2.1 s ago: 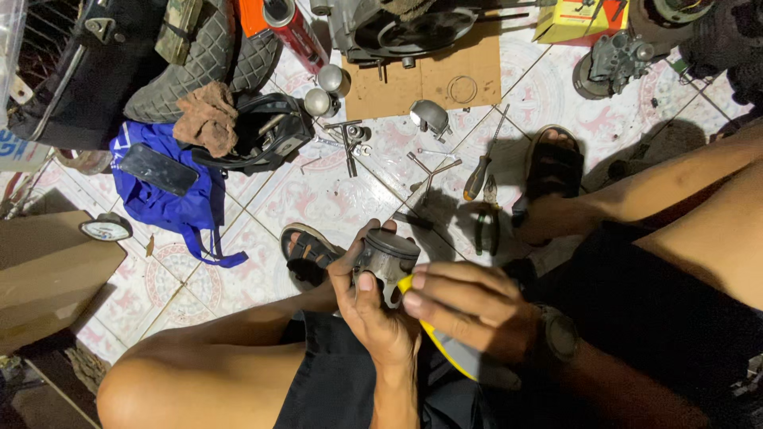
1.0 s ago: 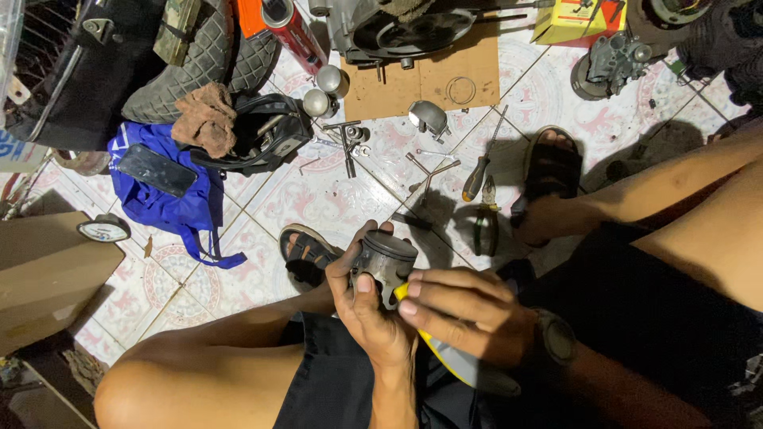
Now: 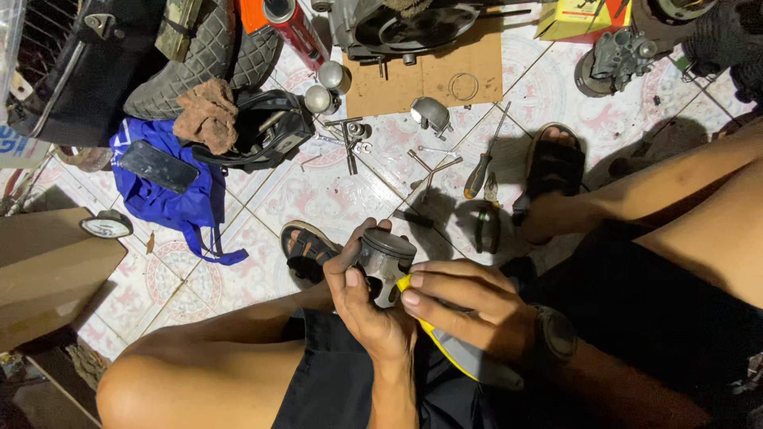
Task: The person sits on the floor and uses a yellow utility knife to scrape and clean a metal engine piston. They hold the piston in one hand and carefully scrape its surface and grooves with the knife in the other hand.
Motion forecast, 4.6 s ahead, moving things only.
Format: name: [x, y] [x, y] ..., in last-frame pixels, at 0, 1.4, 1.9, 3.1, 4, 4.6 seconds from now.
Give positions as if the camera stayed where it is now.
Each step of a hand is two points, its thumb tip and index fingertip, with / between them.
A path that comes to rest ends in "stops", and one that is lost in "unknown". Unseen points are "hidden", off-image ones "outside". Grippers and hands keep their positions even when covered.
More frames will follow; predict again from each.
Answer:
yellow utility knife: [457, 346] [455, 347] [459, 346] [460, 348] [462, 350] [496, 311]
left hand: [355, 281]/[362, 252] [366, 282]/[364, 266] stops
right hand: [416, 317]/[408, 300] [419, 326]/[406, 302] [420, 325]/[409, 294] [418, 323]/[407, 297] [415, 326]/[403, 303] [441, 296]/[448, 264]

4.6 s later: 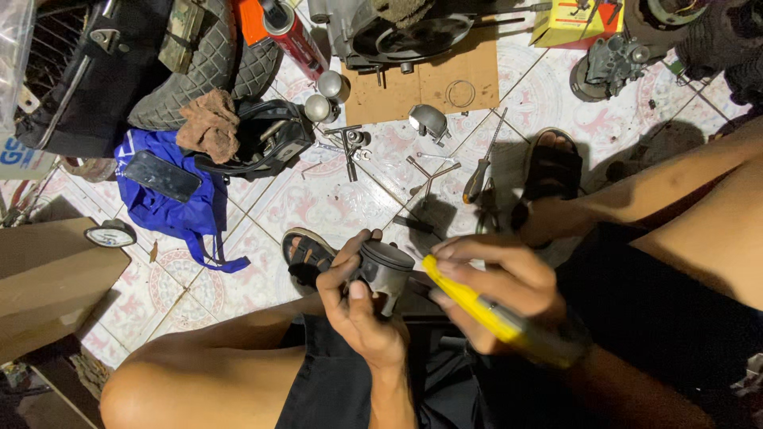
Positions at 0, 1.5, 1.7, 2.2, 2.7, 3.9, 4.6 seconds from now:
grey metal engine piston: [383, 273] [403, 261] [402, 261] [388, 268] [392, 265] [402, 265] [401, 269]
yellow utility knife: [491, 313] [514, 287] [517, 293] [509, 309] [510, 307] [513, 310] [516, 313]
left hand: [359, 292]/[360, 274] [405, 283]/[376, 253] [403, 284]/[377, 251] [404, 283]/[364, 245] [394, 283]/[372, 243] [396, 283]/[384, 245] [386, 279]/[391, 248]

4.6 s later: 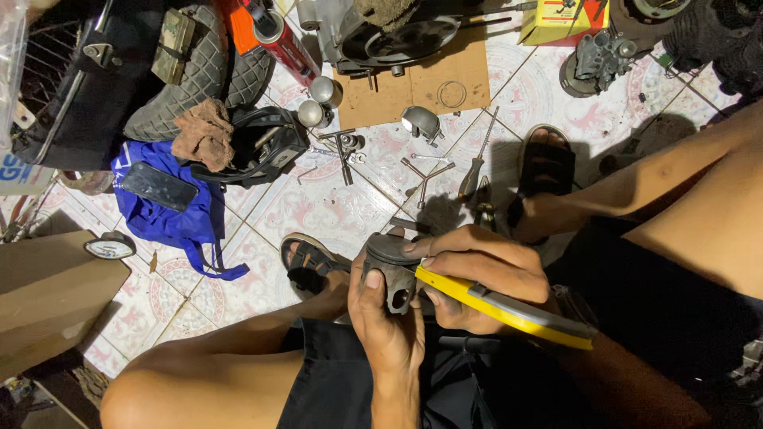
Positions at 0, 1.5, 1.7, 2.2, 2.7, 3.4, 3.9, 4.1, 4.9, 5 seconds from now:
yellow utility knife: [501, 306] [494, 259] [492, 258] [491, 264] [488, 275] [492, 272] [495, 272] [497, 268] [496, 275] [491, 282]
left hand: [377, 280]/[383, 249] [380, 282]/[385, 228] [387, 286]/[385, 237] [388, 288]/[384, 239] [389, 288]/[386, 239] [385, 294]/[383, 241] [394, 287]/[382, 240] stops
right hand: [431, 303]/[423, 270] [437, 261]/[433, 245] [435, 255]/[431, 244] [429, 264]/[430, 246] [425, 272]/[432, 252] [428, 269]/[423, 254] [433, 272]/[442, 250] [433, 264]/[433, 247] [431, 268]/[437, 252] [428, 278]/[435, 258]

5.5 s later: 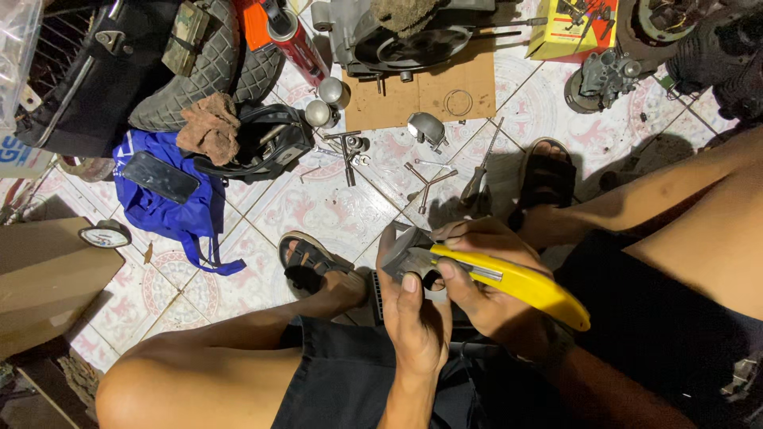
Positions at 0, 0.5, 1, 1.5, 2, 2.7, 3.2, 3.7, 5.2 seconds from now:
left hand: [409, 284]/[391, 235] [399, 283]/[408, 236] [400, 285]/[399, 236] [400, 285]/[399, 237] [397, 286]/[399, 236] [402, 289]/[401, 240] [383, 284]/[402, 237] [383, 282]/[406, 235] [388, 284]/[399, 239]

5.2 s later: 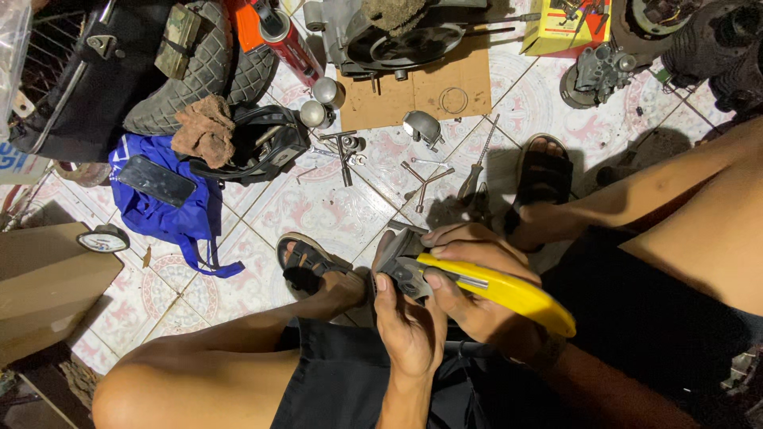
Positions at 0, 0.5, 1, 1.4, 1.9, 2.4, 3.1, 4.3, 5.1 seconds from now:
yellow utility knife: [497, 286] [500, 268] [499, 273] stops
left hand: [381, 286]/[392, 239] [363, 285]/[386, 241] [368, 281]/[387, 243] stops
right hand: [434, 282]/[437, 260] [435, 266]/[435, 251] [434, 271]/[436, 252] [435, 270]/[439, 251] [437, 267]/[439, 250] [431, 274]/[435, 254] stops

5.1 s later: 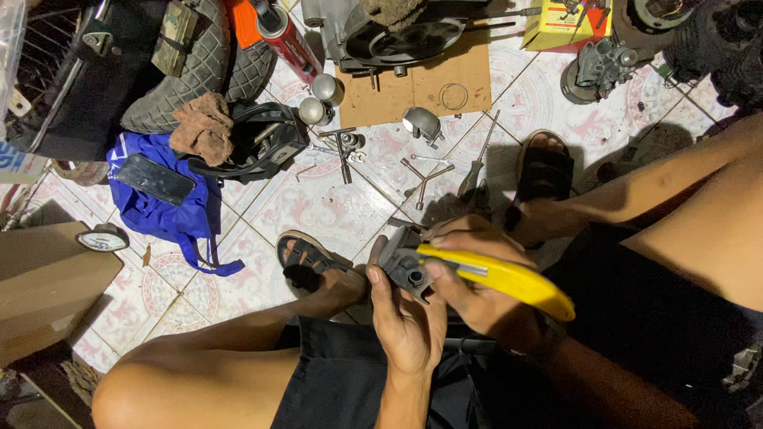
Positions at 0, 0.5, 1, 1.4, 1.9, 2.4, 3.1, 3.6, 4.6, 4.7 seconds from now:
left hand: [373, 280]/[386, 241] [375, 278]/[391, 238] [373, 278]/[391, 241] [372, 279]/[389, 241] [372, 279]/[389, 241] [376, 277]/[401, 232] stops

